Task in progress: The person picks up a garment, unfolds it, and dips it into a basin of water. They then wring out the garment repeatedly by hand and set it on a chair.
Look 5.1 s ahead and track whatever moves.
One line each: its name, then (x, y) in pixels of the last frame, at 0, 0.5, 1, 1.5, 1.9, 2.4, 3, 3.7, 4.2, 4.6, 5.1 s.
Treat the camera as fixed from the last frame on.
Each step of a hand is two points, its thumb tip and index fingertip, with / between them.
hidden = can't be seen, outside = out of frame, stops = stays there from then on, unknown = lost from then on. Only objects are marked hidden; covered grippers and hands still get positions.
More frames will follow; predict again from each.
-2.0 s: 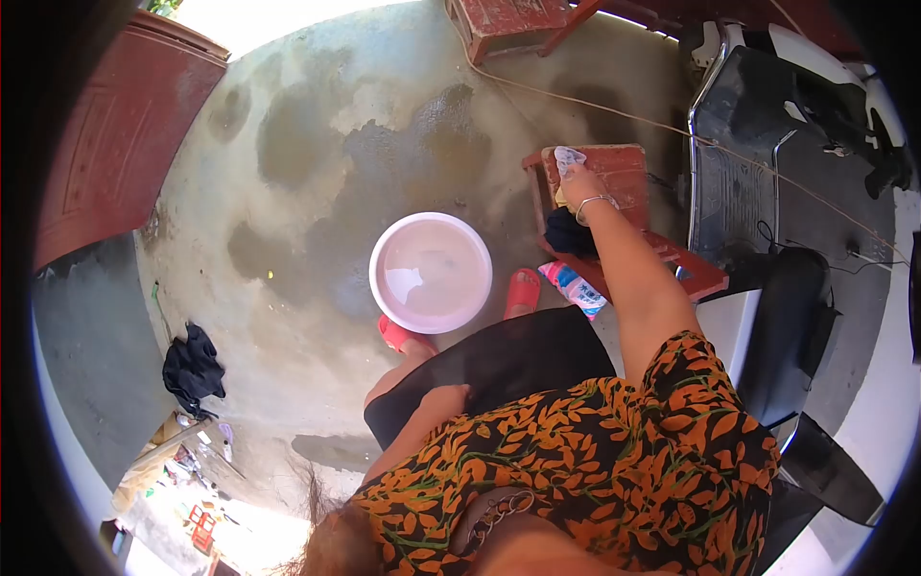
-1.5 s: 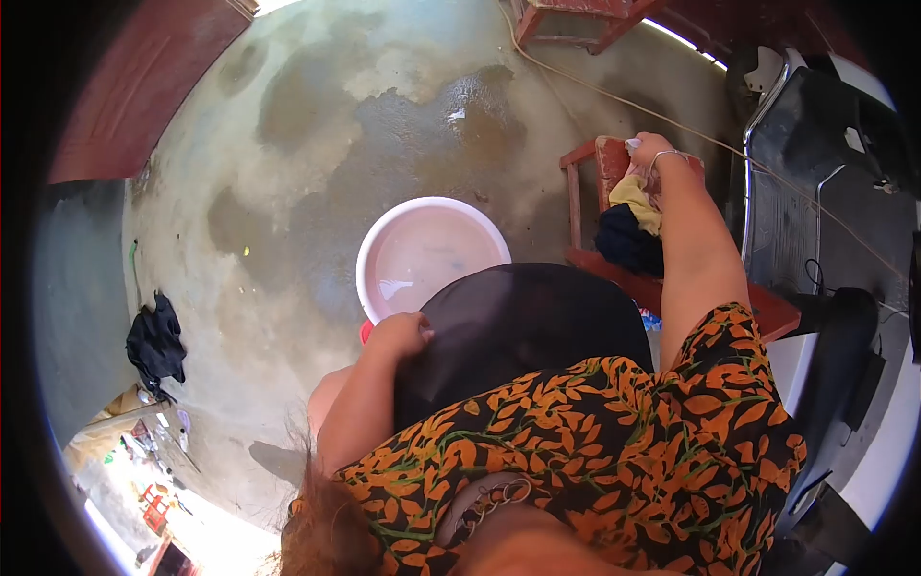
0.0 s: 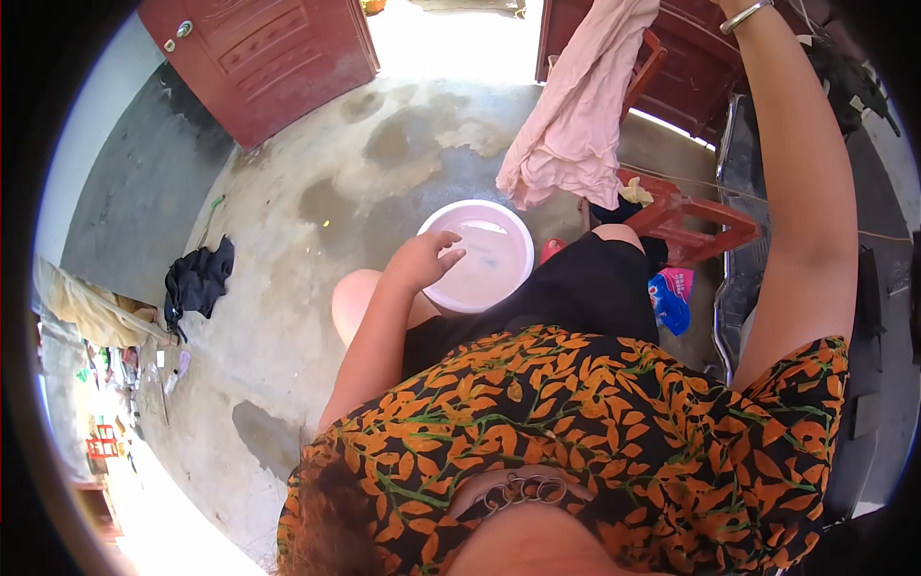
pink T-shirt with printed graphic: (578, 112) (483, 174) (474, 213) (481, 219) (470, 217) (484, 221) (495, 210) (503, 215) (511, 208) (515, 226) (509, 212)
left hand: (459, 256)/(453, 242) (478, 207)/(464, 192) (417, 219)/(428, 206) (488, 240)/(487, 231) (468, 209)/(457, 230) (444, 199)/(438, 213) (427, 198)/(425, 205) (451, 223)/(440, 210) (429, 220)/(440, 200) (484, 237)/(474, 218) (489, 225)/(493, 222)
right hand: outside (476, 97)/(469, 86) (507, 136)/(507, 139) (467, 196)/(462, 194) (487, 253)/(483, 229) (520, 193)/(510, 197) (544, 167)/(531, 172) (556, 159)/(539, 160) (570, 149)/(550, 148) (529, 173)/(511, 178) (535, 168)/(520, 178)

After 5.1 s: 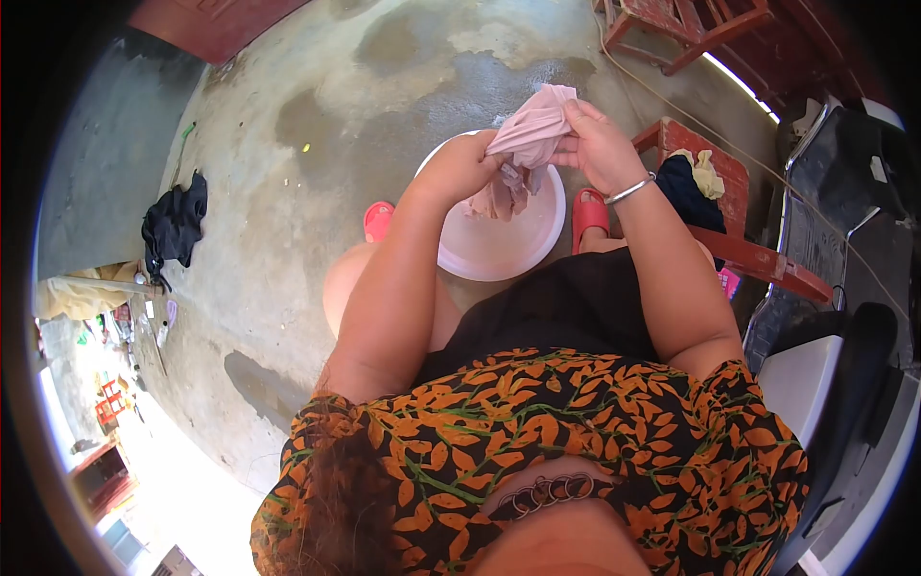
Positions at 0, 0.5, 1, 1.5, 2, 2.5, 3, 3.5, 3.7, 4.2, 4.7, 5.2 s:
pink T-shirt with printed graphic: (527, 144) (496, 178) (485, 174) (502, 170) (462, 183) (489, 145) (508, 142) (505, 155) (495, 149) (495, 144) (526, 157) (513, 140)
left hand: (502, 156)/(505, 149) (499, 143)/(484, 167) (491, 132)/(486, 151) (459, 113)/(456, 130) (456, 128)/(437, 110) (500, 141)/(498, 119) (479, 184)/(461, 140) (465, 139)/(462, 133) (438, 109)/(435, 106) (432, 107)/(427, 110) (483, 199)/(497, 173) (459, 144)/(446, 149)
right hand: (566, 101)/(544, 106) (577, 95)/(558, 112) (502, 171)/(500, 168) (526, 152)/(531, 149) (463, 278)/(436, 246) (499, 178)/(496, 159) (553, 93)/(520, 90) (555, 134)/(544, 81) (560, 148)/(547, 127) (571, 107)/(546, 104) (577, 104)/(521, 100) (614, 79)/(575, 78)

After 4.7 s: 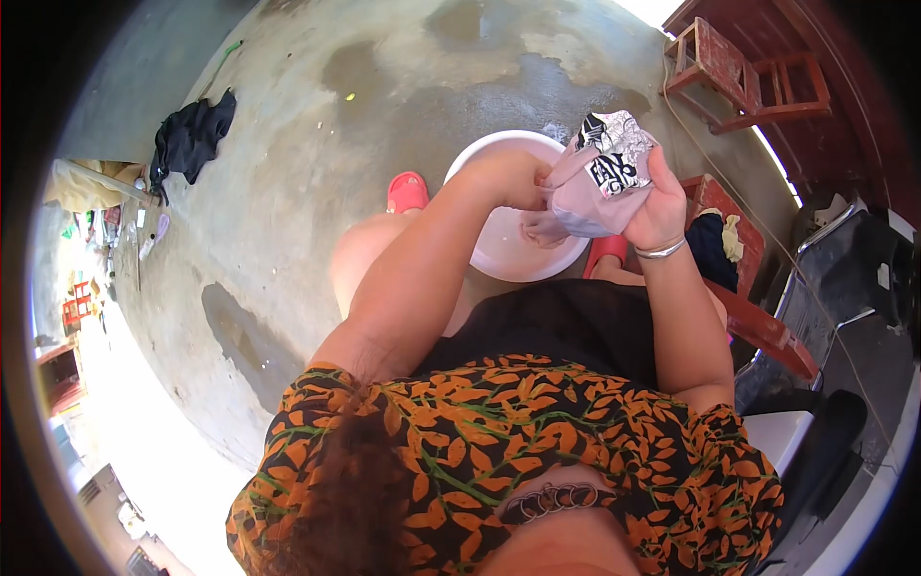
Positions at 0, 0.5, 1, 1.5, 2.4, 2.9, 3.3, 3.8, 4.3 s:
pink T-shirt with printed graphic: (593, 176) (584, 156) (570, 161) (572, 131) (538, 146) (559, 149) (557, 141) (552, 169) (552, 183)
left hand: (535, 201)/(553, 181) (533, 143)/(515, 142) (514, 105)/(509, 117) (463, 66)/(465, 85) (490, 72)/(483, 87) (486, 75)/(480, 86) (450, 66)/(444, 76) (484, 83)/(471, 90) (501, 90)/(493, 90)
right hand: (660, 145)/(611, 124) (691, 134)/(657, 119) (663, 143)/(641, 136) (690, 141)/(674, 135) (595, 154)/(571, 142) (647, 148)/(607, 126) (669, 131)/(625, 141) (601, 173)/(582, 161) (560, 174)/(552, 141)

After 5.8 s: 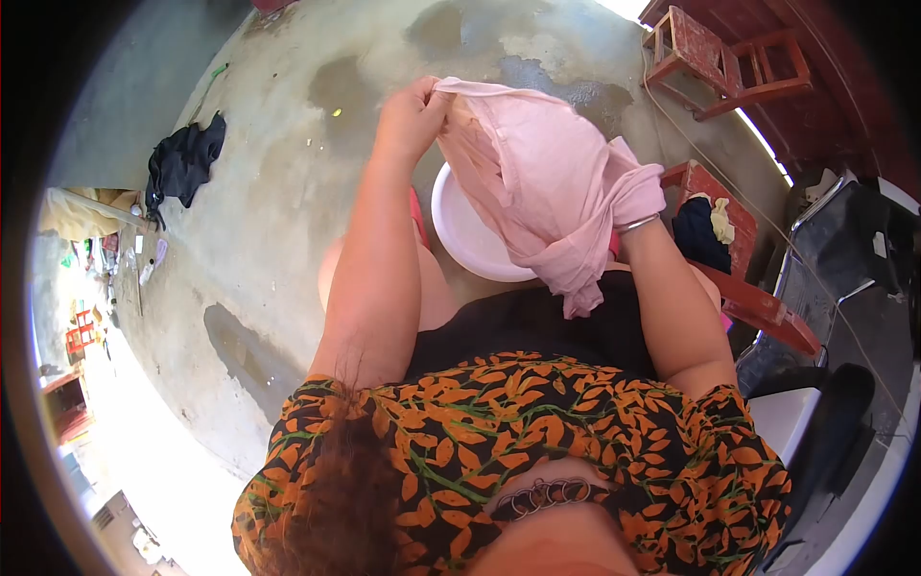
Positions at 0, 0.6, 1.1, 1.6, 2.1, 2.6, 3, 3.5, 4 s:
pink T-shirt with printed graphic: (548, 183) (591, 162) (554, 166) (539, 170) (527, 194) (585, 157) (565, 167) (556, 159) (515, 207)
left hand: (444, 89)/(445, 93) (516, 186)/(512, 157) (490, 111)/(489, 122) (489, 104)/(487, 126) (497, 112)/(492, 124) (535, 156)/(521, 156) (505, 123)/(498, 133) (494, 112)/(487, 124) (474, 158)/(454, 140)
right hand: (579, 150)/(587, 111) (582, 158)/(572, 133) (607, 156)/(608, 139) (561, 172)/(545, 147) (532, 211)/(526, 178) (586, 154)/(585, 130) (634, 133)/(616, 127) (641, 125)/(614, 122) (571, 223)/(570, 204)

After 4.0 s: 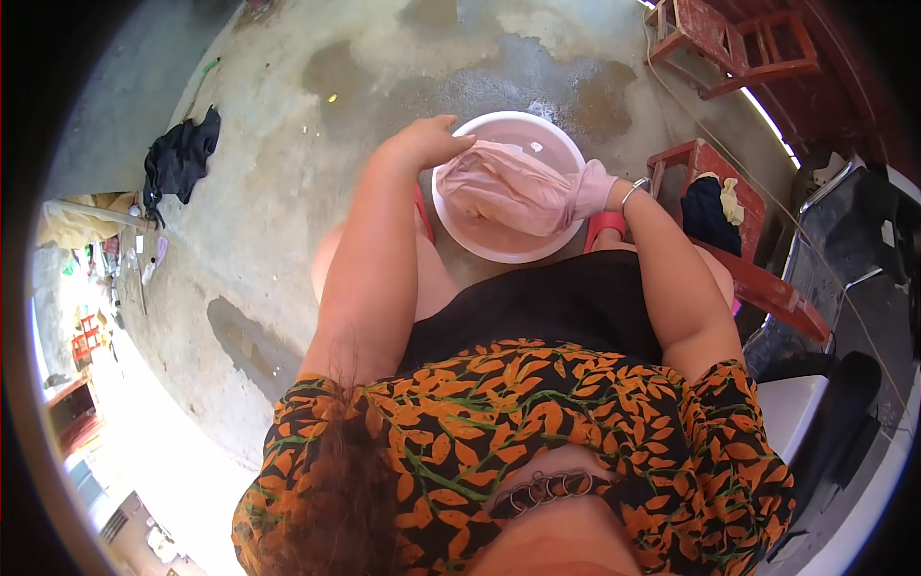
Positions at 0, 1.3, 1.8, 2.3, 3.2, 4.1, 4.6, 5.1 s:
pink T-shirt with printed graphic: (518, 190) (492, 177) (508, 178) (559, 139) (553, 131) (556, 97) (563, 118) (552, 120)
left hand: (472, 141)/(451, 122) (513, 211)/(505, 179) (498, 206)/(495, 163) (559, 159)/(563, 123) (568, 92)/(546, 92) (601, 137)/(594, 128) (557, 70)/(541, 81) (539, 69)/(525, 93)
right hand: (577, 205)/(575, 186) (527, 223)/(516, 182) (501, 181)/(496, 178) (570, 110)/(542, 106) (559, 93)/(548, 97) (590, 76)/(552, 78) (568, 86)/(555, 89) (551, 97)/(558, 93)

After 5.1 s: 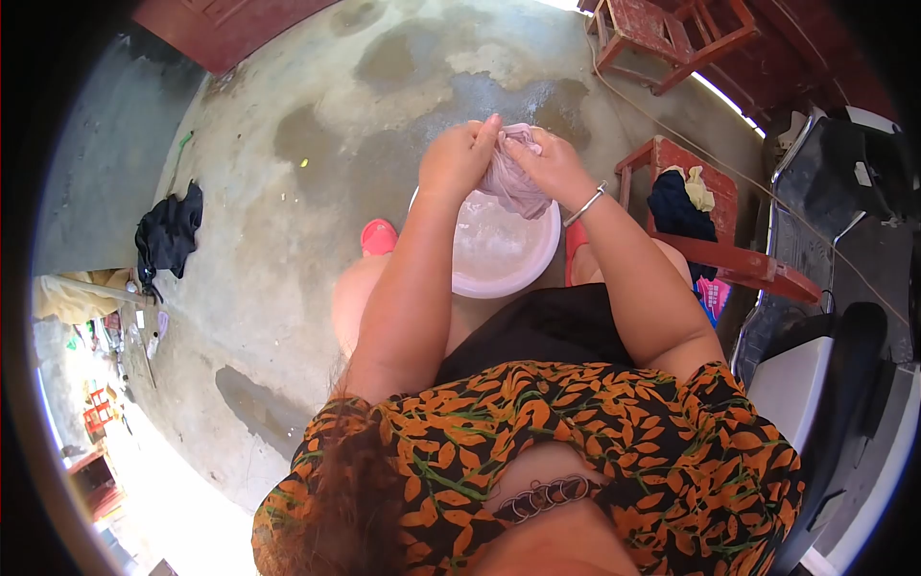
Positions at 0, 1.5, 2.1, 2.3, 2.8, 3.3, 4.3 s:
pink T-shirt with printed graphic: (514, 170) (504, 158) (502, 155) (490, 169) (478, 161) (499, 187) (501, 175)
left hand: (492, 123)/(484, 148) (500, 149)/(496, 131) (428, 108)/(430, 111) (435, 109)/(436, 115) (548, 159)/(522, 160) (523, 118)/(496, 145) (485, 110)/(466, 138)
right hand: (508, 149)/(516, 141) (531, 119)/(520, 119) (556, 114)/(555, 115) (531, 169)/(535, 160) (526, 126)/(515, 135) (507, 122)/(495, 140) (516, 118)/(496, 131)

